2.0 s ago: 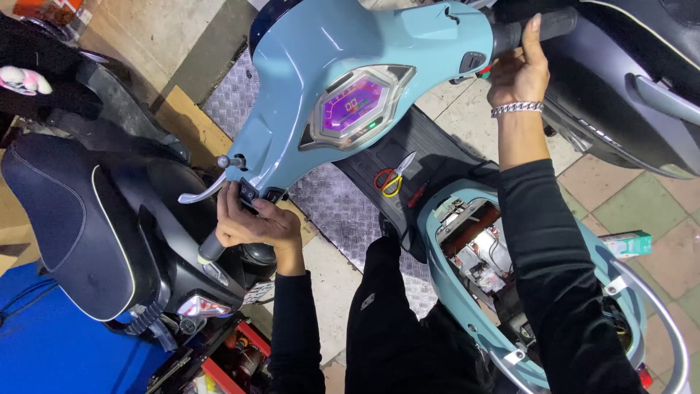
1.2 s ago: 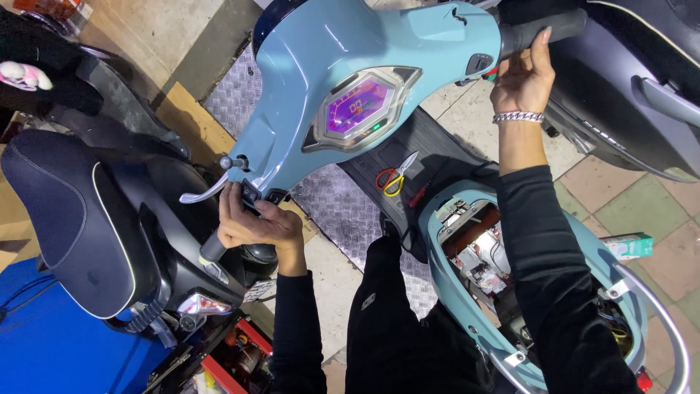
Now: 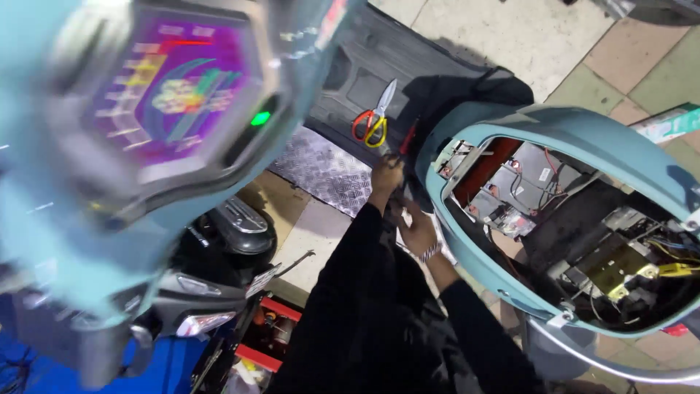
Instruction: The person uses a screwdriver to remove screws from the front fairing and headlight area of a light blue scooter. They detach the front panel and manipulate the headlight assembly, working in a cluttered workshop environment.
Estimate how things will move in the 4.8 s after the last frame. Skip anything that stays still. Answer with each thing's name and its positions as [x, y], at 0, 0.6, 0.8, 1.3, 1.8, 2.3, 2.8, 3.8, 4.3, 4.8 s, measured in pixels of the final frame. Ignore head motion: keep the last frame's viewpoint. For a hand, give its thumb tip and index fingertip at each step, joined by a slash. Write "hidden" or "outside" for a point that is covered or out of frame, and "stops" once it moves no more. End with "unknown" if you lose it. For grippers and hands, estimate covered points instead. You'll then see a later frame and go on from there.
red-handled screwdriver: [409, 137] [404, 169] [356, 264] [114, 322] outside outside outside outside outside outside
left hand: [398, 152]/[395, 150] [407, 183]/[402, 174] [370, 275]/[364, 253] [102, 241]/[115, 233] outside outside outside outside outside outside
right hand: [392, 208]/[395, 196] [401, 261]/[412, 245] [347, 289]/[370, 262] [134, 315]/[159, 292] [34, 229]/[61, 205] outside outside outside outside outside

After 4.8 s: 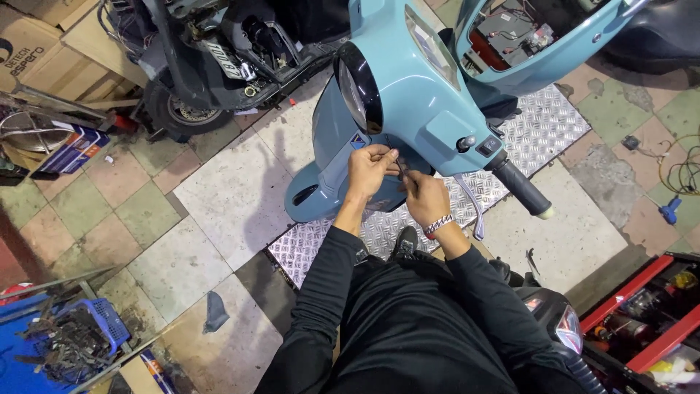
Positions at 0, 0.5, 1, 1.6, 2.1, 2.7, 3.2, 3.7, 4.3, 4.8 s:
red-handled screwdriver: [410, 184] [405, 185] [407, 186] [412, 204] [418, 212] [414, 215] [430, 191] [505, 141] [526, 133] [528, 137]
left hand: [400, 152]/[398, 151] [402, 156]/[395, 156] [392, 141]/[387, 137] [387, 141]/[387, 139] [388, 142]/[387, 140] [388, 139]/[391, 142] [410, 156]/[405, 154] [484, 155]/[475, 157] [449, 147]/[450, 152] [455, 146]/[454, 151]
right hand: [404, 179]/[402, 180] [395, 181]/[404, 180] [402, 182]/[407, 179] [400, 179]/[404, 179] [403, 176]/[402, 179] [400, 178]/[401, 177] [429, 188]/[425, 193] [504, 143]/[507, 153] [512, 126]/[521, 138] [509, 127]/[519, 138]

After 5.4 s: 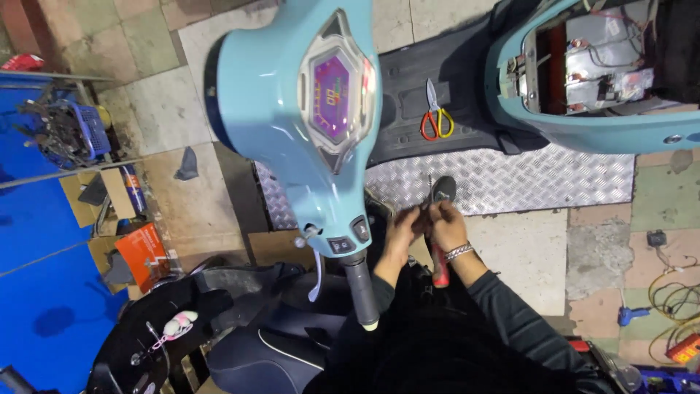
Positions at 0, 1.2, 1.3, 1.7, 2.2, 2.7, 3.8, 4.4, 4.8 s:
red-handled screwdriver: [436, 246] [142, 179] [140, 163] [153, 133] [148, 99] [185, 62] [174, 40] [164, 38] [188, 55]
light blue scooter handlebar: [312, 96] [378, 113] [362, 116] [286, 128] stops
left hand: [424, 205]/[412, 206] [149, 167]/[157, 168] [146, 165]/[154, 156] [141, 145]/[156, 129] [128, 102]/[150, 90] [162, 51]/[188, 50] [152, 38]/[176, 32] [152, 34]/[161, 27] [182, 45]/[184, 48]
right hand: [431, 206]/[426, 211] [405, 250]/[393, 258] unknown

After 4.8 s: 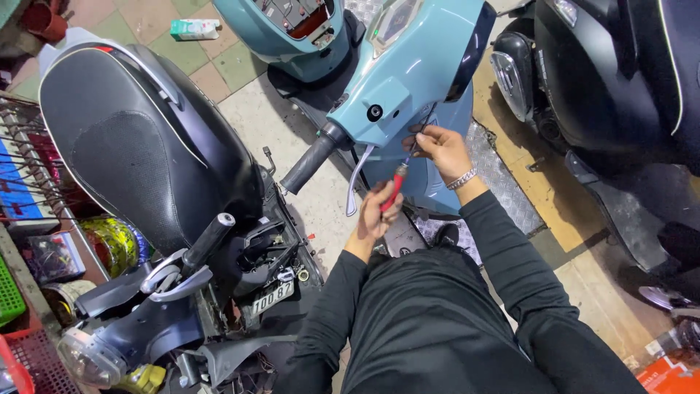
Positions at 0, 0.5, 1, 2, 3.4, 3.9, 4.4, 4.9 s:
red-handled screwdriver: [400, 175] [403, 176] [401, 175] [401, 175] [397, 173] [396, 177] [421, 255] [438, 285]
left hand: [395, 181]/[396, 184] [393, 198]/[388, 193] [389, 189]/[388, 194] [390, 196]/[388, 190] [379, 184]/[395, 191] [382, 186]/[390, 192] [389, 218]/[391, 217] [380, 216]/[379, 215]
right hand: [415, 135]/[414, 129] [413, 135]/[420, 134] [414, 132]/[417, 132] [416, 132]/[421, 130] [413, 127]/[420, 128] [436, 111]/[437, 112] [409, 185]/[409, 190] [401, 229]/[398, 235]

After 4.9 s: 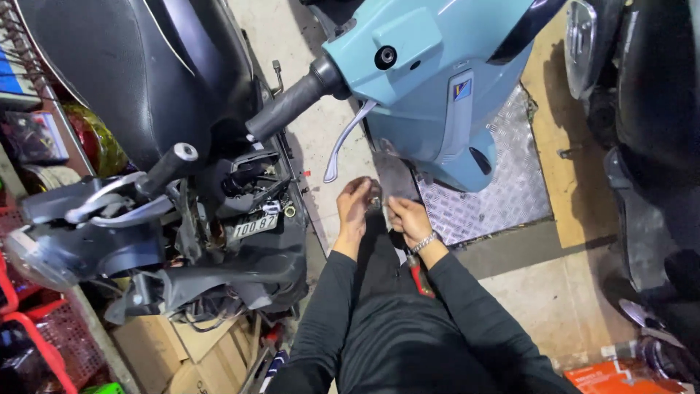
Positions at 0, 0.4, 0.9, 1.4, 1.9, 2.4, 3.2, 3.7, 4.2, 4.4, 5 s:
red-handled screwdriver: [411, 265] [424, 255] [435, 241] [496, 178] outside outside outside outside outside outside outside
black headlight trim ring: [527, 28] [527, 28] [527, 28] [527, 28] outside outside outside outside outside outside outside
left hand: [368, 177]/[368, 175] [358, 123]/[356, 121] [360, 145]/[362, 146] [394, 167]/[393, 160] [592, 29]/[544, 19] [552, 42]/[533, 41] [546, 30]/[533, 43] [555, 34]/[546, 42] [570, 32]/[555, 38] [559, 39]/[534, 39] [655, 53]/[639, 37]
right hand: [388, 196]/[384, 201] [402, 228]/[405, 237] [417, 216]/[417, 222] [496, 151]/[497, 140] outside outside outside outside outside outside outside

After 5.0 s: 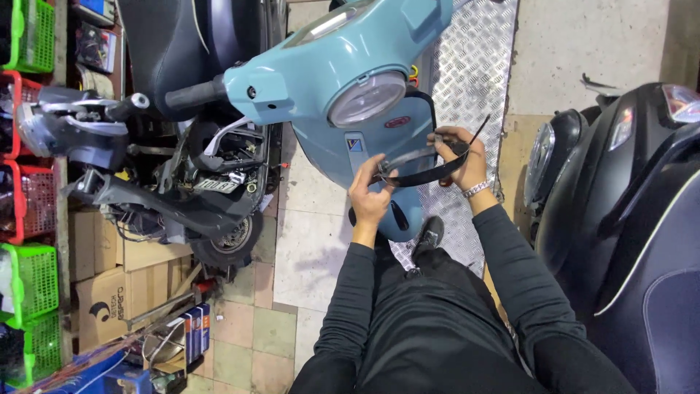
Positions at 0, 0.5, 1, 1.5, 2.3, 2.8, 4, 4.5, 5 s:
red-handled screwdriver: [464, 151] [512, 189] [492, 117] [480, 123] [416, 182] [404, 187] [402, 182] [352, 202] [316, 161]
black headlight trim ring: [424, 160] [494, 140] [412, 100] [419, 79] hidden hidden hidden hidden hidden
left hand: [396, 170]/[381, 155] [472, 153]/[463, 155] [431, 102]/[422, 112] [463, 105]/[463, 102] [388, 169]/[389, 160] [378, 176]/[385, 166] [375, 179]/[381, 171] [354, 207]/[355, 193] [323, 176]/[316, 161]
right hand: [431, 143]/[432, 130] [503, 150]/[513, 148] [476, 103]/[477, 103] [471, 118]/[470, 118] [407, 171]/[403, 163] [400, 176]/[396, 162] [398, 172]/[394, 161] [348, 190]/[341, 192] [303, 143]/[295, 136]

